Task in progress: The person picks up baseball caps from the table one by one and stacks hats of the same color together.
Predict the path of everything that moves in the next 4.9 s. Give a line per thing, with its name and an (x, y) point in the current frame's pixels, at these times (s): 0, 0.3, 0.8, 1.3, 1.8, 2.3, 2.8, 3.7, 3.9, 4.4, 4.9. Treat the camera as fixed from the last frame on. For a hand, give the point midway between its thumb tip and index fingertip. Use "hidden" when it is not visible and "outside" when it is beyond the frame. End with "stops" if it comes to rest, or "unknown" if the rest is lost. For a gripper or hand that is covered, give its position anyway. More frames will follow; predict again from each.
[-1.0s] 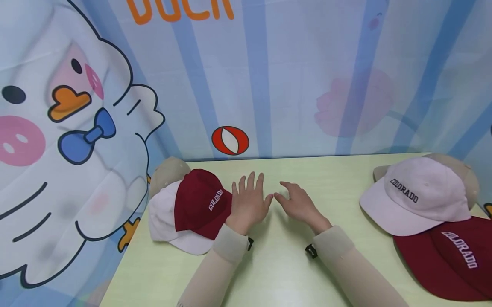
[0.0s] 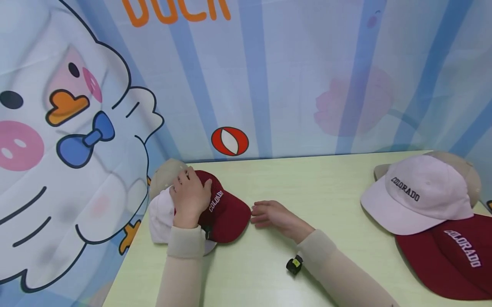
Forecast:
dark red baseball cap: (215, 206) (214, 206) (217, 206) (225, 205) (240, 207) (252, 214) (260, 206) (263, 192) (263, 190) stops
left hand: (203, 174) (198, 178) (203, 170) (221, 169) (242, 174) (263, 181) (266, 170) (255, 164) stops
right hand: (253, 204) (251, 205) (251, 205) (252, 206) (259, 181) (263, 175) (272, 175) (274, 161) stops

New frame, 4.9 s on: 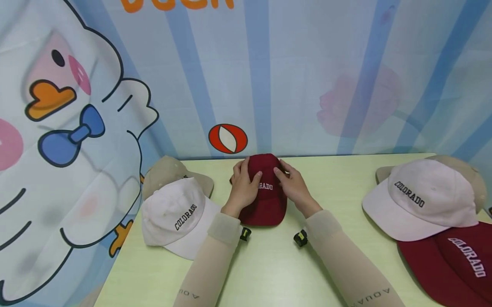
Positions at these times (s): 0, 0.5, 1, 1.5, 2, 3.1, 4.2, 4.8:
pale pink baseball cap: (178, 217) (178, 217) (178, 217) (178, 217) (178, 217) (186, 221) (202, 221) (242, 238)
left hand: (253, 163) (252, 165) (247, 169) (233, 175) (212, 180) (162, 191) (189, 168) (227, 172)
right hand: (275, 163) (274, 164) (270, 168) (253, 180) (235, 201) (228, 214) (233, 209) (255, 181)

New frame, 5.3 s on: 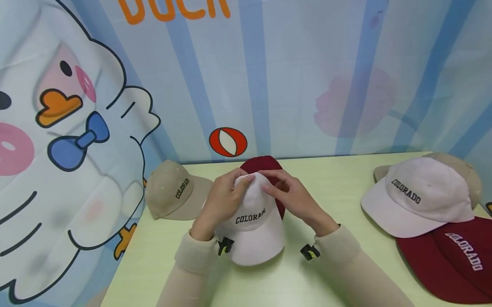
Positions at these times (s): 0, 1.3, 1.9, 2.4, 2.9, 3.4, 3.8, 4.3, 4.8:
pale pink baseball cap: (251, 219) (299, 205) (317, 194) (323, 190) stops
left hand: (252, 178) (290, 167) (293, 166) (299, 175) (300, 178) unknown
right hand: (259, 178) (303, 171) (321, 161) (326, 159) (327, 159) (329, 156) (329, 155) (303, 162) (276, 177)

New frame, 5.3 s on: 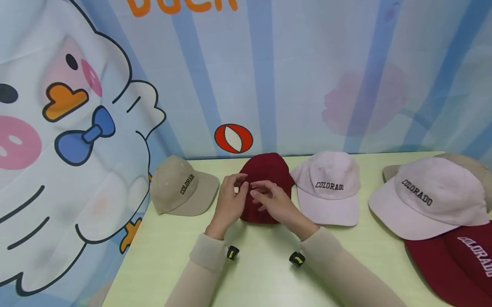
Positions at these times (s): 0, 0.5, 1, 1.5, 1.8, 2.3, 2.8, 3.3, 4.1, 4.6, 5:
beige baseball cap: (182, 187) (182, 187) (182, 187) (184, 186) (184, 186) (186, 185) (185, 178) (194, 176) (227, 180) (244, 188) (256, 199)
left hand: (246, 177) (209, 176) (173, 177) (159, 179) (160, 180) (167, 171) (167, 164) (177, 161) (209, 164) (229, 170) (242, 175)
right hand: (251, 186) (232, 192) (222, 197) (216, 199) (214, 201) (216, 202) (219, 198) (230, 183) (250, 161) (260, 153) (270, 155)

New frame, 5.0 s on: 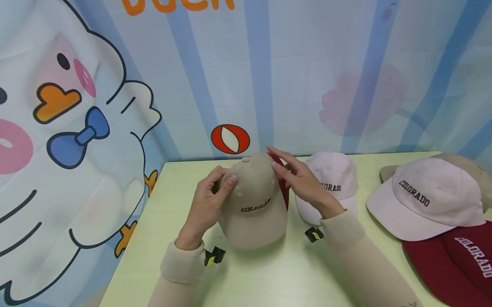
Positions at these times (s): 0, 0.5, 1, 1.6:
beige baseball cap: (254, 202) (273, 215) (282, 233) (291, 250)
left hand: (239, 177) (254, 184) (267, 192) (272, 208)
right hand: (268, 156) (284, 174) (299, 194) (307, 209)

